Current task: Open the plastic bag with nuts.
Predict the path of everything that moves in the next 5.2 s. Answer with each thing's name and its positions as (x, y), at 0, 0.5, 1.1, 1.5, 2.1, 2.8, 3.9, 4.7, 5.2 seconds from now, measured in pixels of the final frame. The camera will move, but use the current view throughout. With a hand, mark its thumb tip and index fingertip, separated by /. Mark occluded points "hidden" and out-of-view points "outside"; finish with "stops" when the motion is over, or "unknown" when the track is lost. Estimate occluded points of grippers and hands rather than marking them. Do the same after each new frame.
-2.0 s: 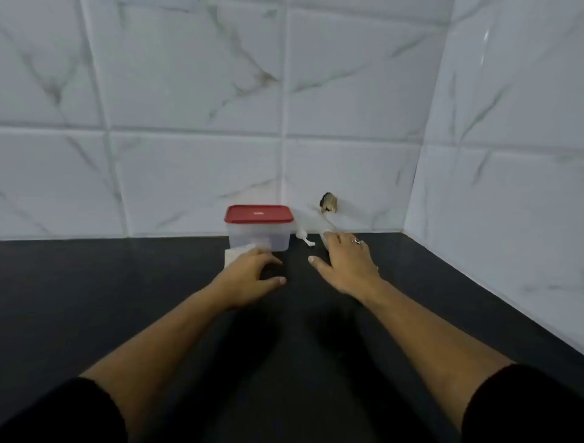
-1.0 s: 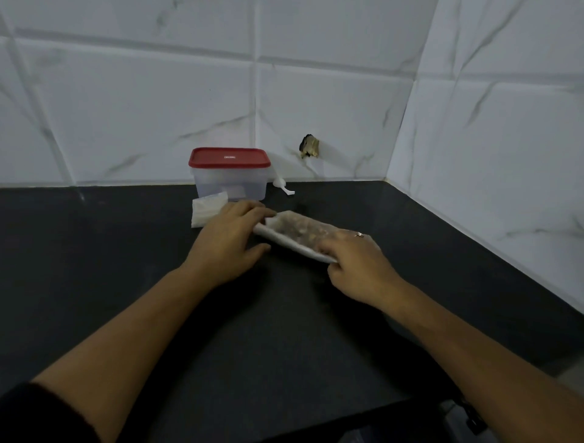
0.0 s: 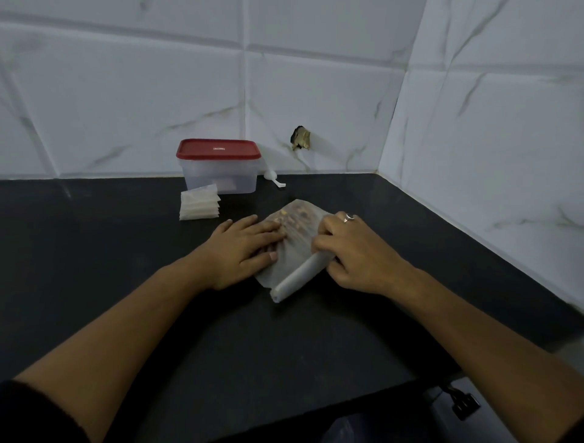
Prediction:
large zip bag of nuts: (296, 248) (314, 256) (333, 255) (329, 250) (287, 165) (285, 187) (281, 206) (281, 213) (282, 222)
left hand: (274, 253)/(286, 230) (276, 254)/(286, 230) (282, 257)/(291, 234) (363, 185)/(362, 198) (260, 99)/(262, 99) (247, 96)/(256, 103) (244, 140)/(248, 143) (221, 157)/(236, 159) (235, 139)/(234, 166)
right hand: (333, 261)/(318, 257) (371, 276)/(353, 270) (404, 277)/(395, 272) (375, 199)/(384, 182) (332, 112)/(332, 112) (321, 104)/(311, 102) (314, 144)/(310, 146) (326, 155)/(313, 146) (354, 129)/(355, 144)

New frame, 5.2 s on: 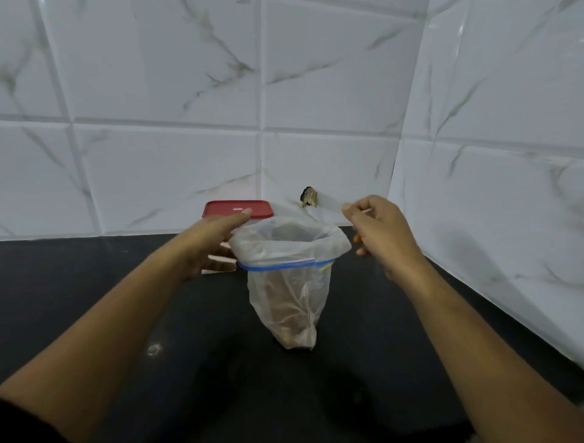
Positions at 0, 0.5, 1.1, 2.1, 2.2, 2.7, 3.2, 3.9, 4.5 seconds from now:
large zip bag of nuts: (289, 279) (282, 286) (286, 265) (285, 274) (287, 273) (275, 277) (278, 270) (284, 288) (288, 292)
left hand: (251, 212)/(250, 232) (284, 240)/(272, 245) (240, 225)/(254, 223) (254, 251)/(247, 253) (265, 246)/(253, 241) (303, 242)/(293, 254) (272, 231)/(275, 241) (257, 252)/(241, 274) (280, 282)/(278, 293)
right hand: (346, 203)/(348, 214) (305, 244)/(308, 258) (344, 252)/(338, 244) (349, 235)/(347, 244) (357, 234)/(360, 244) (314, 247)/(306, 246) (325, 240)/(314, 244) (328, 252)/(336, 276) (302, 280)/(297, 285)

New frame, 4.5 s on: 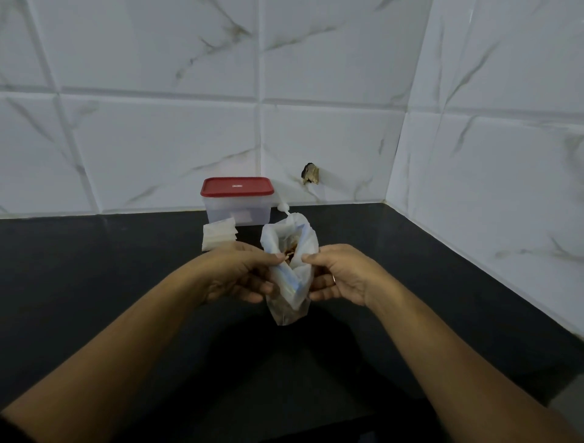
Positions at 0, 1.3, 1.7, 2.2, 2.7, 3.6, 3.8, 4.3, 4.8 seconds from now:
large zip bag of nuts: (290, 268) (288, 266) (292, 263) (295, 262) (294, 271) (295, 261) (297, 254) (299, 262) (301, 263)
left hand: (281, 257)/(280, 268) (278, 238)/(278, 240) (292, 221)/(287, 227) (288, 217)/(285, 227) (271, 228)/(264, 245) (283, 264)/(284, 270) (274, 264)/(279, 261) (268, 270)/(273, 273) (281, 237)/(284, 234)
right hand: (304, 256)/(299, 261) (309, 242)/(306, 239) (307, 225)/(306, 232) (314, 225)/(314, 231) (317, 232)/(322, 245) (317, 266)/(310, 269) (328, 264)/(318, 262) (329, 260)/(321, 264) (314, 239)/(310, 242)

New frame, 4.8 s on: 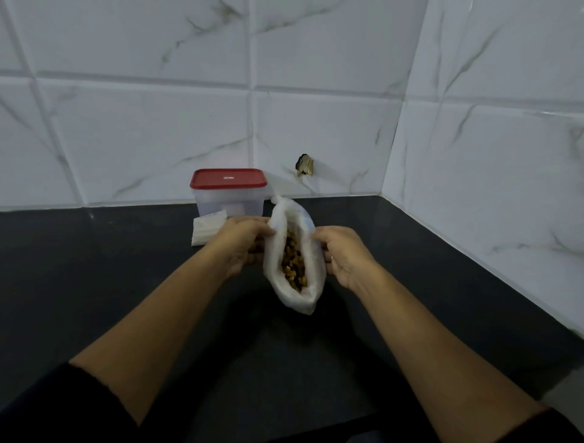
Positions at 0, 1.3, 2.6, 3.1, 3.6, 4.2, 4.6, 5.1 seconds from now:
large zip bag of nuts: (294, 258) (291, 266) (284, 263) (284, 258) (297, 266) (284, 268) (279, 268) (278, 253)
left hand: (273, 231)/(276, 227) (289, 216)/(286, 228) (268, 229)/(264, 238) (274, 240)/(273, 240) (282, 253)/(283, 250) (270, 265)/(272, 264) (267, 262)/(266, 272) (265, 275)/(265, 267)
right hand: (307, 233)/(304, 235) (307, 224)/(311, 241) (303, 258)/(307, 268) (302, 261)/(298, 261) (323, 269)/(319, 269) (304, 267)/(303, 269) (299, 262)/(296, 277) (302, 270)/(294, 267)

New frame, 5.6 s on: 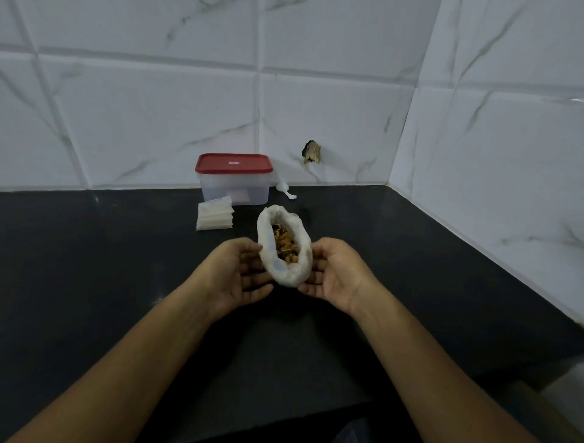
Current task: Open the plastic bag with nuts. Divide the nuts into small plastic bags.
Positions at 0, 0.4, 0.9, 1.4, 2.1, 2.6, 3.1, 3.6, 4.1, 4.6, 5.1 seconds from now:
large zip bag of nuts: (285, 247) (281, 245) (279, 242) (280, 244) (285, 241) (293, 236) (288, 235) (278, 251) stops
stack of small plastic bags: (215, 214) (215, 214) (215, 214) (215, 214) (215, 214) (215, 214) (215, 214) (215, 214) (215, 214) (213, 220) (220, 263)
left hand: (263, 249)/(271, 257) (259, 231)/(260, 230) (269, 208)/(267, 215) (267, 210)/(273, 214) (263, 204)/(267, 210) (276, 236)/(275, 214) (268, 248)/(265, 216) (216, 212)/(216, 205) (180, 207)/(179, 202) (177, 206)/(178, 203) (173, 204)/(179, 202)
right hand: (309, 246)/(295, 257) (299, 236)/(296, 242) (287, 212)/(291, 222) (297, 210)/(296, 220) (303, 230)/(301, 213) (306, 239)/(298, 229) (324, 249)/(303, 232) (294, 204)/(293, 201) (219, 196)/(209, 198) (216, 212)/(202, 206) (221, 252)/(208, 244)

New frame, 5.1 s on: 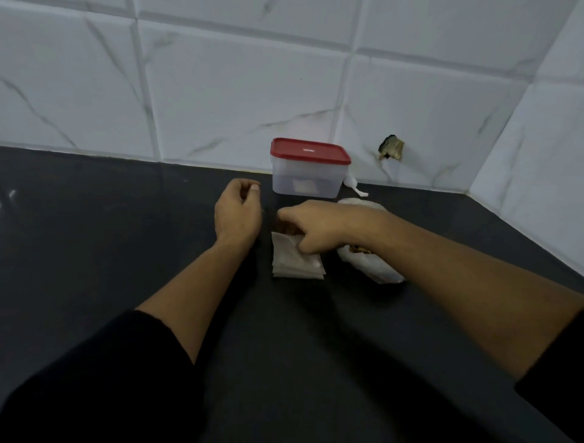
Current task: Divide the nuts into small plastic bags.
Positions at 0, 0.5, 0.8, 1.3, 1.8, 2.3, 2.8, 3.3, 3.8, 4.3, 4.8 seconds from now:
stack of small plastic bags: (297, 257) (317, 313) stops
single small plastic bag: hidden hidden (316, 304) (319, 286) (336, 211) (335, 213) (333, 206) (334, 209) (332, 201) (323, 218) (315, 210)
left hand: (254, 186)/(259, 184) (274, 193)/(277, 193) (274, 194)/(276, 190) (275, 193)/(279, 191) (319, 186)/(320, 191) (329, 198)/(328, 210) (319, 204)/(319, 214) (330, 209)/(331, 219) (319, 213)/(324, 180) (337, 227)/(333, 200) (341, 221)/(330, 204)
right hand: (300, 245)/(285, 234) (316, 281)/(292, 267) (309, 296)/(297, 277) (313, 254)/(318, 247) (353, 200)/(359, 203) (339, 205)/(336, 202) (350, 210)/(355, 203) (343, 207)/(332, 204) (347, 197)/(341, 208) (323, 212)/(319, 218) (329, 206)/(320, 214)

